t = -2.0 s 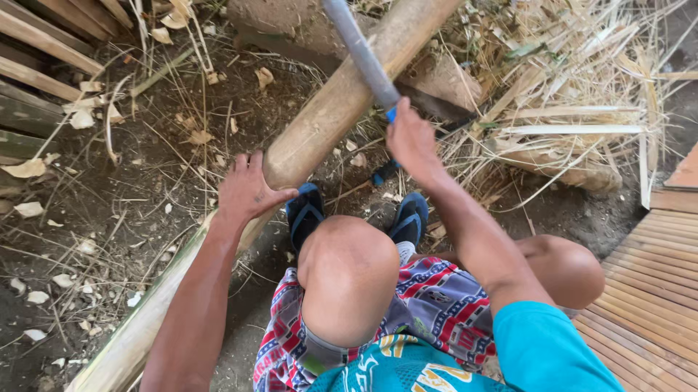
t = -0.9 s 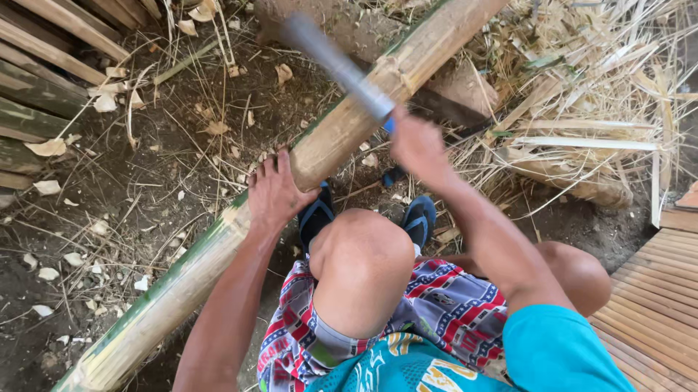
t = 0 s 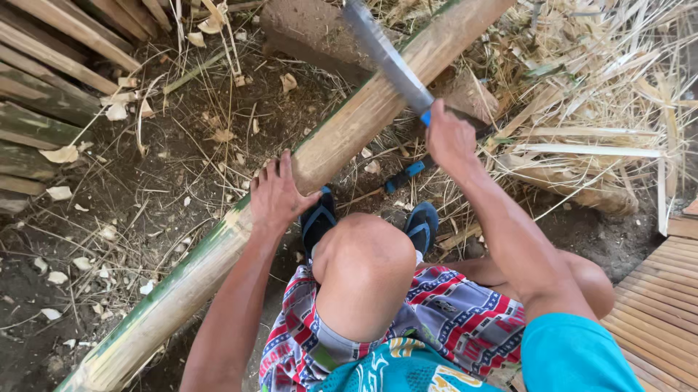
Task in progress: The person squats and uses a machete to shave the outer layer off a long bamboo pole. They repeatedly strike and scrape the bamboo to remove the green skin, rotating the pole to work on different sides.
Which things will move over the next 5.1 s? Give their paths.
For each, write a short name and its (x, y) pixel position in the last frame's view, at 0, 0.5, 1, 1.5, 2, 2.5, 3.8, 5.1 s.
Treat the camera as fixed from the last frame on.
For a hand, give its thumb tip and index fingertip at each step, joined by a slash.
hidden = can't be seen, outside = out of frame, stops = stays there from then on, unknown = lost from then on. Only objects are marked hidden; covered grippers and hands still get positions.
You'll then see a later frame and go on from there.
long bamboo pole: (314, 163) (309, 170) (355, 157) (341, 161) (342, 173) (314, 181) (241, 197) (316, 147)
machete with blue handle: (396, 70) (427, 56) (453, 49) (412, 39) (424, 52) (425, 46) (359, 63) (341, 88)
left hand: (320, 197)/(283, 149) (400, 143)/(380, 82) (420, 119)/(393, 75) (379, 107)/(384, 124) (386, 114)/(388, 130) (367, 124)/(352, 113) (342, 148)/(308, 96) (326, 176)/(296, 133)
right hand: (437, 125)/(444, 111) (427, 105)/(449, 102) (441, 90)/(461, 94) (420, 104)/(445, 94) (414, 112)/(435, 105) (419, 108)/(447, 108) (379, 125)/(402, 114) (398, 134)/(403, 125)

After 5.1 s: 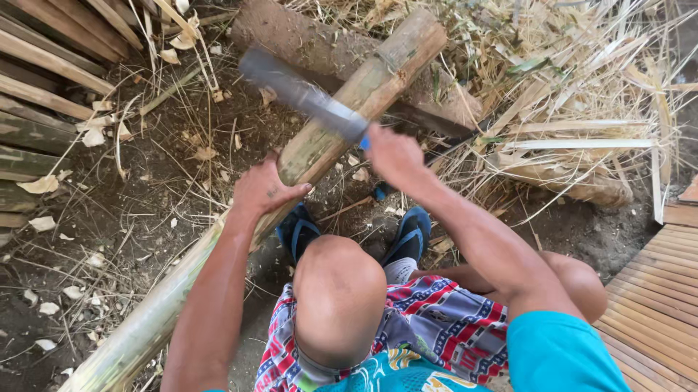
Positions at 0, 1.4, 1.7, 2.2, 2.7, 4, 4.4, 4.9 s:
long bamboo pole: (297, 164) (300, 168) (304, 168) (307, 170) (306, 173) (311, 173) (314, 168) (314, 165)
machete with blue handle: (316, 103) (300, 134) (351, 73) (347, 80) (315, 142) (321, 144) (331, 111) (368, 77)
left hand: (308, 192)/(276, 152) (308, 195)/(275, 150) (313, 196)/(276, 151) (316, 199)/(277, 156) stops
right hand: (377, 144)/(382, 134) (372, 159)/(371, 150) (397, 125)/(401, 123) (402, 127)/(404, 130) (389, 153)/(390, 153) (387, 149)/(391, 153) (399, 153)/(398, 145) (431, 121)/(432, 117)

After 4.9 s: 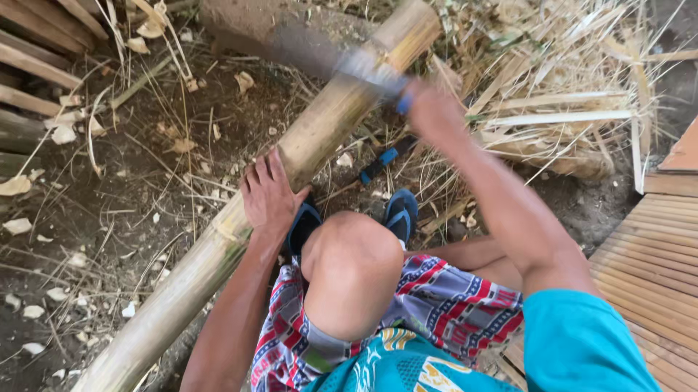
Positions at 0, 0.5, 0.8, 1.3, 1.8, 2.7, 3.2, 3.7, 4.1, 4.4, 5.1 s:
long bamboo pole: (300, 158) (290, 166) (284, 166) (277, 166) (280, 163) (278, 162) (281, 161) (287, 166) stops
machete with blue handle: (349, 65) (377, 49) (333, 67) (287, 125) (285, 121) (302, 109) (436, 33) (347, 54) (385, 35) (329, 59) (308, 105)
left hand: (308, 190)/(269, 148) (297, 196)/(269, 151) (297, 194)/(257, 147) (290, 193)/(253, 152) (291, 191)/(257, 146) (289, 190)/(256, 147) (294, 190)/(255, 146) (298, 196)/(256, 152) stops
right hand: (415, 107)/(416, 103) (404, 107)/(418, 91) (371, 125)/(379, 114) (366, 146)/(364, 138) (367, 141)/(362, 132) (374, 125)/(370, 114) (422, 84)/(438, 72) (391, 106)/(394, 98) (412, 85)/(415, 66) (390, 110)/(388, 110) (385, 126)/(385, 119)

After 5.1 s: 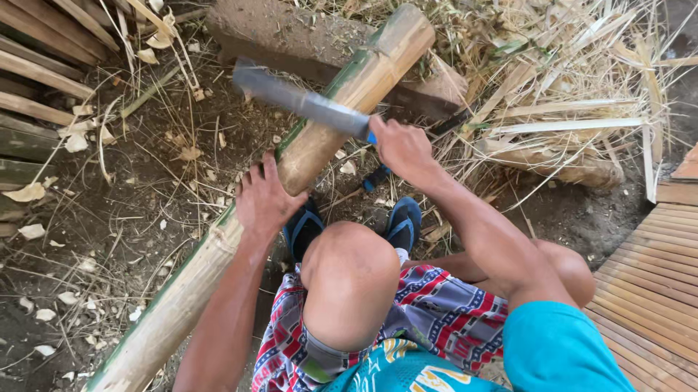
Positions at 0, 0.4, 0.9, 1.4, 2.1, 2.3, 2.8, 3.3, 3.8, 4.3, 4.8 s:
long bamboo pole: (297, 166) (299, 166) (288, 170) (286, 168) (283, 165) (281, 167) (280, 165) (280, 166) (289, 169) (292, 173) (296, 171)
machete with blue handle: (314, 107) (374, 52) (354, 70) (308, 88) (338, 58) (300, 94) (292, 116) (369, 56) (296, 125) (363, 59) (374, 52)
left hand: (307, 196)/(265, 151) (300, 191)/(267, 165) (300, 198)/(261, 155) (300, 194)/(261, 155) (293, 193)/(257, 157) (293, 193)/(261, 154) (293, 190)/(264, 150) (291, 191)/(260, 151) (300, 195)/(262, 152) (305, 201)/(264, 156) (307, 200)/(267, 157)
right hand: (391, 128)/(391, 121) (421, 116)/(427, 102) (384, 134)/(391, 121) (370, 135)/(367, 124) (387, 112)/(386, 102) (367, 134)/(366, 130) (369, 141)/(367, 135) (404, 103)/(406, 93) (372, 140)/(371, 135) (403, 105)/(402, 90) (413, 98)/(417, 88)

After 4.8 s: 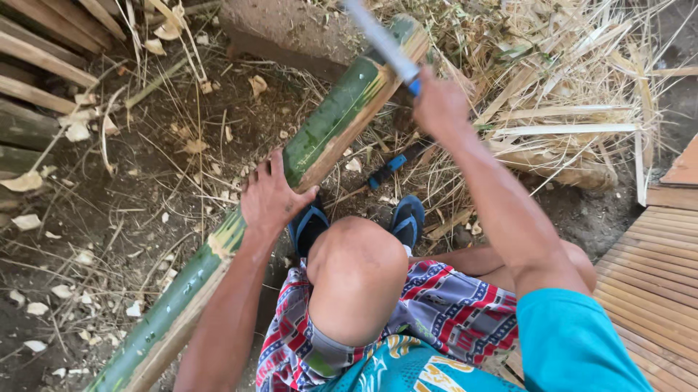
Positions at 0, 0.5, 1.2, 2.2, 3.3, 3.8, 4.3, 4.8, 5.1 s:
machete with blue handle: (385, 44) (330, 86) (376, 56) (416, 35) (315, 108) (423, 45) (341, 67) (323, 86) (353, 62)
right hand: (423, 92)/(427, 82) (400, 126)/(396, 115) (399, 115)/(411, 102) (429, 75)/(433, 62) (388, 123)/(387, 127) (430, 87)/(442, 78) (399, 117)/(399, 113) (395, 131)/(393, 125) (406, 114)/(405, 107)

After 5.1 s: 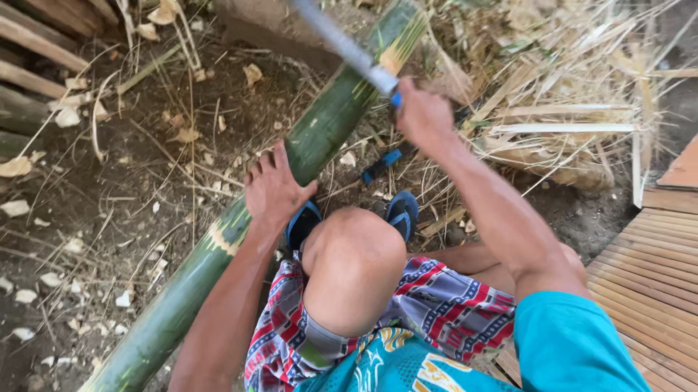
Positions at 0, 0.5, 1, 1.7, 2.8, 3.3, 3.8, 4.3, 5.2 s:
machete with blue handle: (353, 54) (345, 55) (379, 47) (296, 138) (419, 28) (324, 79) (390, 46) (366, 45) (351, 51)
right hand: (405, 108)/(404, 102) (418, 98)/(416, 91) (412, 112)/(421, 95) (372, 140)/(369, 137) (432, 73)/(441, 51) (389, 125)/(388, 115) (418, 108)/(427, 93) (407, 91)/(408, 86) (403, 100)/(404, 91)

